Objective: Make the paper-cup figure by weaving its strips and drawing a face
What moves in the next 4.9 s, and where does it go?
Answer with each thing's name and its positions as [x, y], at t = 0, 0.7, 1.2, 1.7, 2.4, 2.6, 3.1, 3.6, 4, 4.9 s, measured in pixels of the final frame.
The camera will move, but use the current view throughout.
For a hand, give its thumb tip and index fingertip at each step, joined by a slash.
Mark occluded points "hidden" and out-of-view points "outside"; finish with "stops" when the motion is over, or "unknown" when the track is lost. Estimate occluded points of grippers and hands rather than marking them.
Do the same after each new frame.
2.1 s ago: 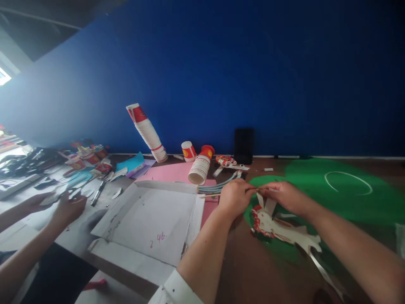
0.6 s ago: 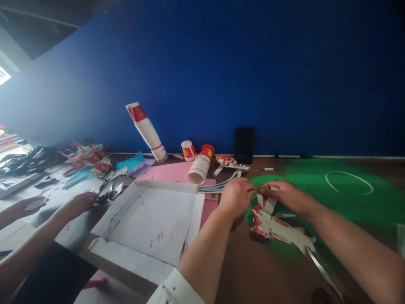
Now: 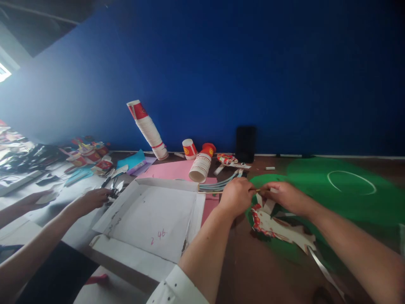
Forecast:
right hand: [256, 192]/[261, 199] [257, 193]/[262, 199] [259, 193]/[261, 196] [259, 190]/[260, 194] [257, 191]/[262, 197] [257, 193]/[261, 196] [257, 190]/[261, 195] [259, 184]/[261, 195] [257, 189]/[263, 197] [257, 194]/[262, 197]

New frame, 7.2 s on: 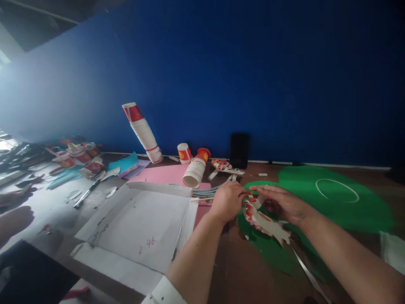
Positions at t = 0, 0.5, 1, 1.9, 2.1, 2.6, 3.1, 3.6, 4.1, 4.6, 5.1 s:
right hand: [255, 189]/[249, 189] [249, 195]/[246, 196] unknown

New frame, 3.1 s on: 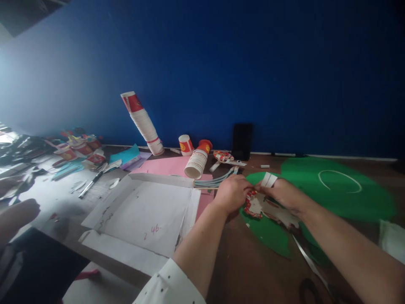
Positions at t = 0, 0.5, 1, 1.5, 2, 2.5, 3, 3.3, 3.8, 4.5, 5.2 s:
left hand: [252, 188]/[253, 189] [251, 188]/[252, 190] [251, 187]/[251, 190] [252, 189]/[253, 191] [251, 189]/[252, 190] [251, 189]/[253, 191] [250, 189]/[251, 190] [245, 187]/[246, 189] [241, 177]/[242, 177] [241, 177]/[242, 176] [249, 182]/[248, 178]
right hand: [253, 188]/[253, 190] [252, 188]/[252, 189] [253, 187]/[257, 192] [253, 189]/[256, 191] [253, 188]/[259, 194] [252, 189]/[260, 196] [253, 186]/[252, 189] [255, 184]/[258, 188] [256, 182]/[256, 183] [253, 188]/[255, 190] [251, 187]/[250, 189]

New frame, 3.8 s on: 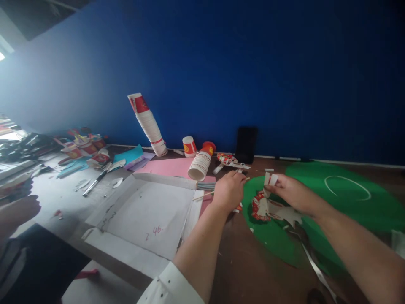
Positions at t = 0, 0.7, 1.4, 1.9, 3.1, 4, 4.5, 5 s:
cut red-and-white paper cup figure with strips: [271, 209] [272, 213] [270, 215] [271, 216] [271, 220] [269, 220] stops
left hand: [245, 180]/[246, 180] [246, 180]/[246, 179] [253, 185]/[252, 182] [255, 186]/[256, 184] [257, 186]/[257, 188] [256, 187]/[255, 190] stops
right hand: [261, 186]/[260, 187] [258, 192]/[259, 194] [256, 191]/[254, 193] [256, 191]/[254, 194] [258, 186]/[259, 194] [256, 188]/[261, 195] unknown

